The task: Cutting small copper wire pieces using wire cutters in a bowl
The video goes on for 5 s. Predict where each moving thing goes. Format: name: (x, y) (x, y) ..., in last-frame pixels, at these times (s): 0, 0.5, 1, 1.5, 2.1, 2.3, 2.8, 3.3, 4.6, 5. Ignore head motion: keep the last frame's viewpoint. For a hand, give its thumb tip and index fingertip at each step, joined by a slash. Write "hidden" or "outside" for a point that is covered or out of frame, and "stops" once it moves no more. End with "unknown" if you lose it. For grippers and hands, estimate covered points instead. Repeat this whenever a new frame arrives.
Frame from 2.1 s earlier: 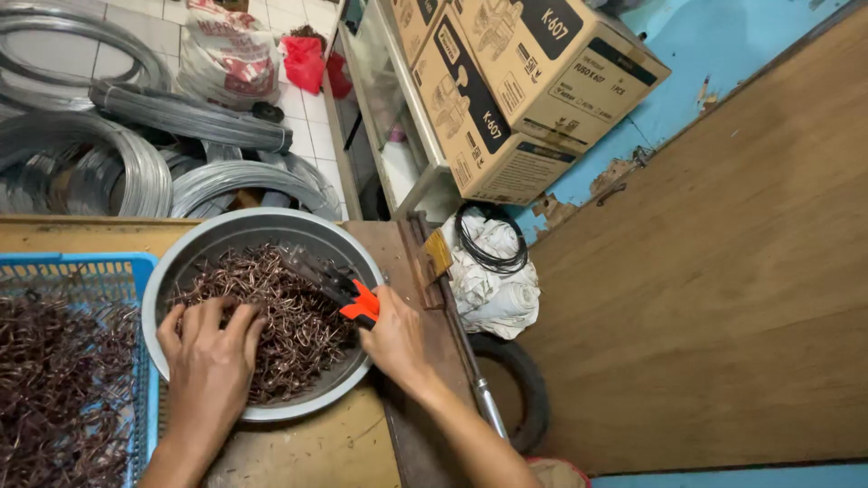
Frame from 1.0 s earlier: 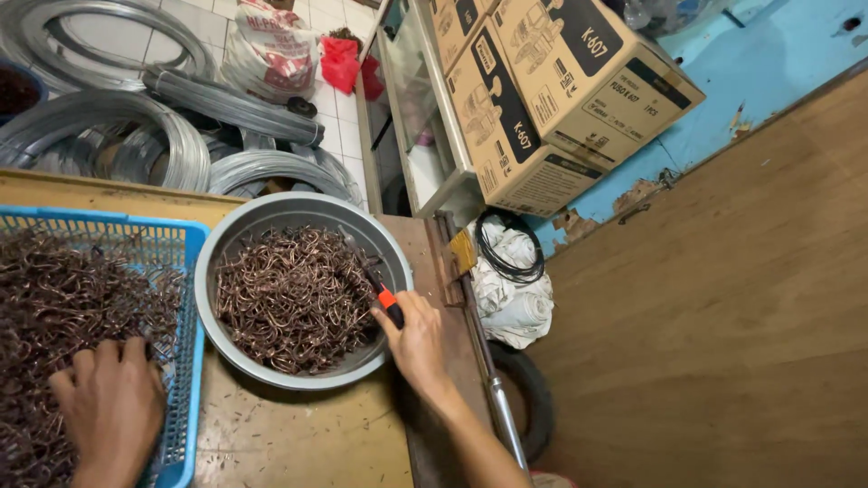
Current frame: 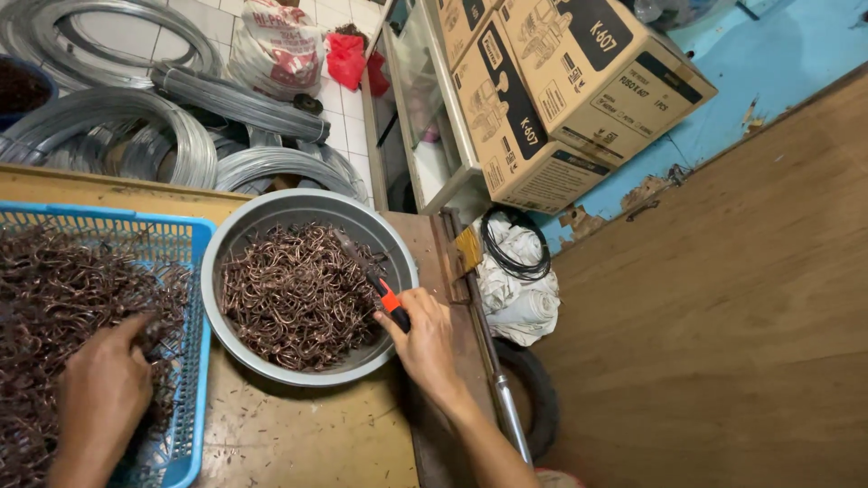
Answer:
orange and black wire cutters: (381, 289) (380, 289) (375, 288) (348, 312) (337, 313) (337, 314) (339, 301) (341, 297) (362, 293) (359, 293)
small copper wire piece: hidden hidden hidden (259, 287) (291, 288) (290, 288) (284, 292) (283, 296) hidden hidden
left hand: (134, 354)/(148, 310) (99, 364)/(89, 358) (134, 327)/(122, 326) (258, 312)/(246, 288) (292, 305)/(282, 284) (290, 306)/(278, 284) (287, 308)/(273, 292) (290, 309)/(278, 313) (240, 315)/(232, 295) (158, 385)/(163, 367)
right hand: (375, 318)/(394, 314) (374, 318)/(391, 310) (373, 318)/(389, 313) (379, 362)/(369, 314) (360, 362)/(355, 324) (353, 361)/(359, 331) (374, 343)/(378, 292) (382, 325)/(381, 290) (385, 328)/(393, 310) (386, 334)/(392, 316)

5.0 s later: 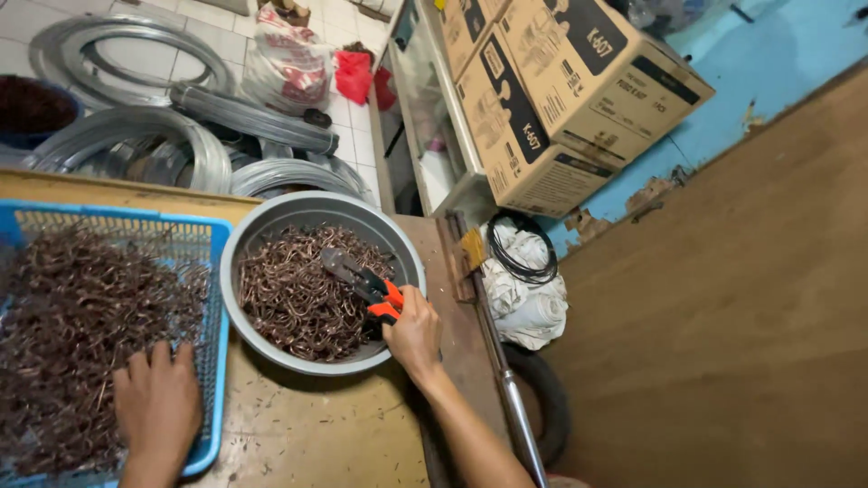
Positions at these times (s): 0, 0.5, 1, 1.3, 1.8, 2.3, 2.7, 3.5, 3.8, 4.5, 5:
small copper wire piece: hidden hidden hidden hidden hidden (230, 303) (287, 284) (305, 285) (303, 271) (315, 282) (314, 276)
left hand: (181, 371)/(185, 354) (191, 380)/(182, 349) (192, 355)/(198, 338) (207, 353)/(208, 332) (201, 339)/(192, 342) (227, 308)/(220, 294) (284, 289)/(280, 280) (302, 291)/(300, 289) (298, 284)/(293, 273) (312, 290)/(311, 288) (313, 285)/(311, 281)
right hand: (395, 324)/(401, 306) (397, 321)/(400, 299) (400, 320)/(400, 302) (397, 321)/(399, 305) (397, 320)/(400, 306) (394, 321)/(397, 293) (403, 331)/(395, 312) (387, 330)/(375, 298) (399, 332)/(381, 295) (397, 334)/(381, 299) (401, 317)/(406, 260)

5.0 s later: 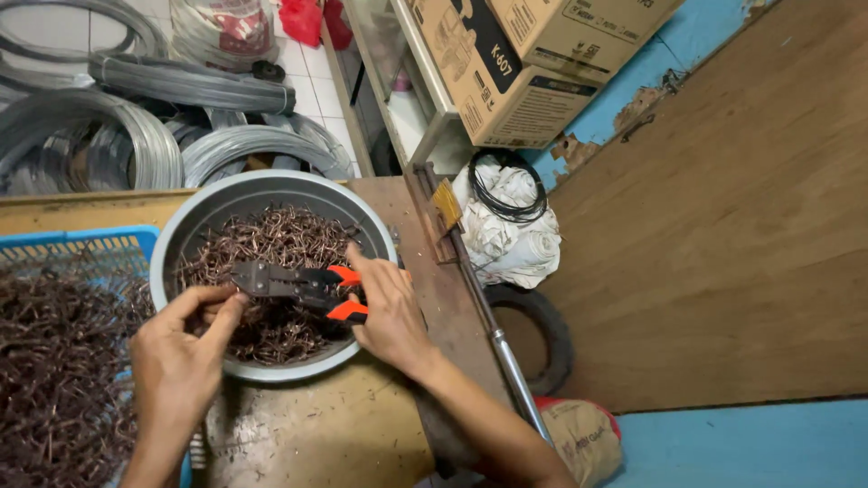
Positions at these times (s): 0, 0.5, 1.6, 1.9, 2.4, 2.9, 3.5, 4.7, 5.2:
orange and black wire cutters: (309, 287) (309, 278) (344, 276) (334, 279) (331, 284) (325, 284) (325, 283) (312, 303) (314, 286)
small copper wire piece: hidden hidden hidden hidden hidden hidden hidden (188, 290) (213, 282)
left hand: (240, 301)/(239, 294) (243, 297)/(242, 291) (238, 293)/(235, 278) (122, 336)/(100, 313) (144, 321)/(125, 303) (140, 301)/(119, 300) (118, 332)/(111, 316) (184, 302)/(180, 296) (210, 297)/(201, 284)
right hand: (362, 308)/(352, 247) (366, 278)/(352, 254) (367, 297)/(377, 288) (370, 305)/(374, 298) (363, 305)/(365, 295) (364, 308)/(366, 298) (362, 303)/(368, 297) (370, 326)/(367, 323) (328, 325)/(337, 306)

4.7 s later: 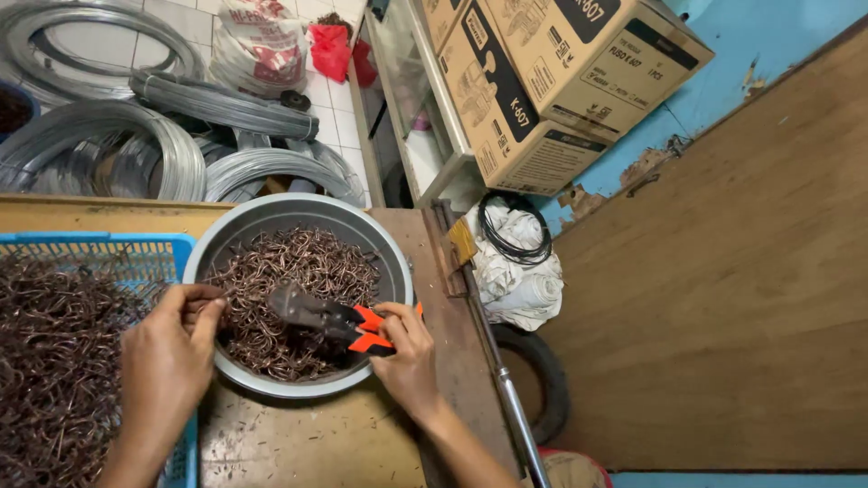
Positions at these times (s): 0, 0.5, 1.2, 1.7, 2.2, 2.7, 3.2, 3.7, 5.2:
orange and black wire cutters: (336, 320) (340, 303) (327, 321) (335, 319) (333, 316) (326, 324) (321, 329) (323, 312) (341, 303)
small copper wire piece: (225, 296) (252, 289) (263, 285) (263, 290) (273, 289) (268, 292) (266, 293) (264, 294) hidden
left hand: (220, 306)/(216, 301) (247, 303)/(241, 290) (260, 309)/(256, 288) (261, 307)/(255, 290) (269, 309)/(266, 290) (264, 305)/(256, 296) (260, 298)/(259, 294) (263, 306)/(255, 296) (273, 295)/(267, 306)
right hand: (387, 348)/(387, 343) (349, 342)/(360, 324) (338, 359)/(349, 337) (359, 357)/(358, 332) (357, 363)/(362, 351) (347, 370)/(355, 349) (332, 367)/(353, 324) (355, 347)/(372, 301) (388, 325)/(373, 299)

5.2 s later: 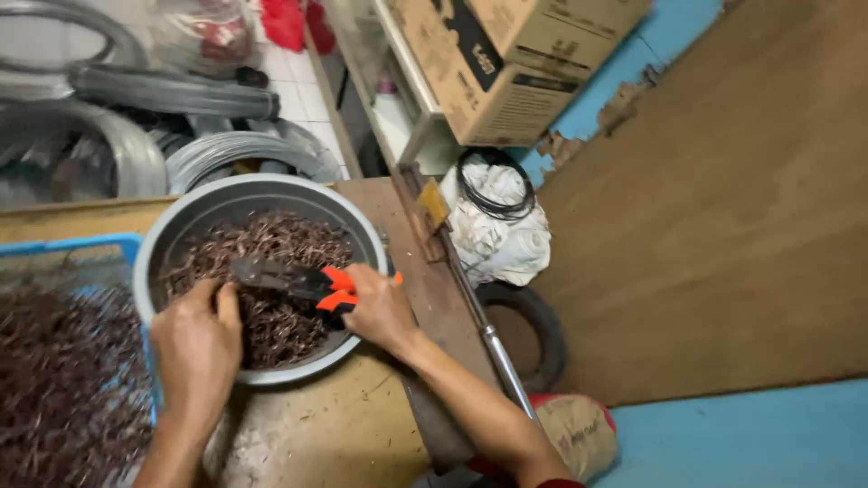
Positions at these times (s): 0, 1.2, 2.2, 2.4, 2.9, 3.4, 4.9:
orange and black wire cutters: (306, 285) (286, 294) (285, 293) (283, 292) (284, 293) (289, 295) (256, 317)
left hand: (225, 286)/(223, 298) (95, 389)/(65, 384) (105, 283)/(95, 286) (119, 279)/(102, 278) (110, 286)/(109, 270) (103, 338)/(104, 343) (197, 291)/(191, 258)
right hand: (360, 301)/(340, 276) (331, 324)/(324, 295) (325, 307)/(322, 290) (323, 307)/(318, 292) (321, 301)/(319, 290) (327, 301)/(325, 289) (255, 359)/(261, 344)

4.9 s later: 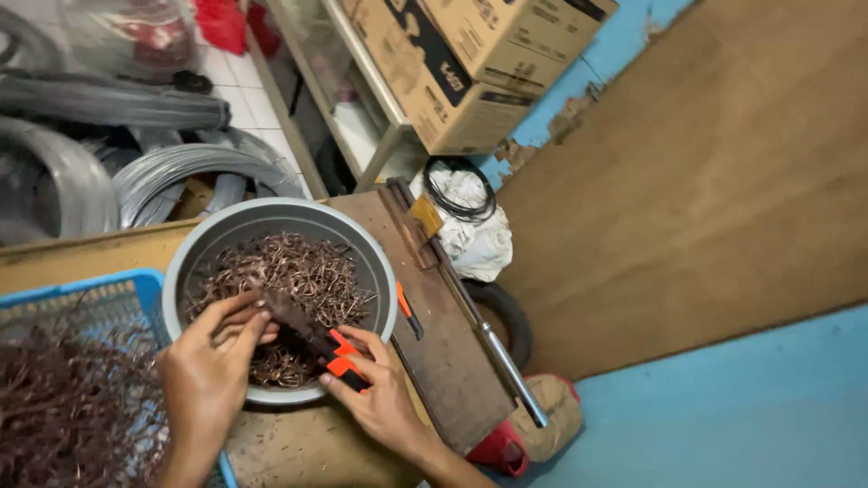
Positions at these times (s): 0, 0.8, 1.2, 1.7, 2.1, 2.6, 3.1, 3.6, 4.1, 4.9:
orange and black wire cutters: (317, 339) (322, 348) (333, 343) (330, 346) (327, 345) (326, 342) (334, 338) (336, 337) (335, 334) (345, 335)
small bunch of copper wire pieces: (262, 305) (251, 322) (251, 318) (234, 327) (258, 319) (265, 323) (269, 320) (270, 319) (269, 319) (282, 323)
left hand: (266, 322)/(255, 291) (244, 329)/(247, 316) (247, 324)/(249, 311) (234, 336)/(229, 327) (251, 328)/(248, 316) (263, 329)/(267, 328) (266, 328)/(269, 324) (268, 327)/(271, 327) (265, 333)/(260, 324) (279, 331)/(284, 335)
right hand: (325, 377)/(324, 363) (354, 381)/(347, 359) (351, 379)/(351, 359) (338, 379)/(348, 361) (337, 378)/(347, 356) (354, 374)/(347, 345) (378, 385)/(358, 344) (381, 382)/(361, 348) (379, 381)/(364, 343) (391, 370)/(376, 348)

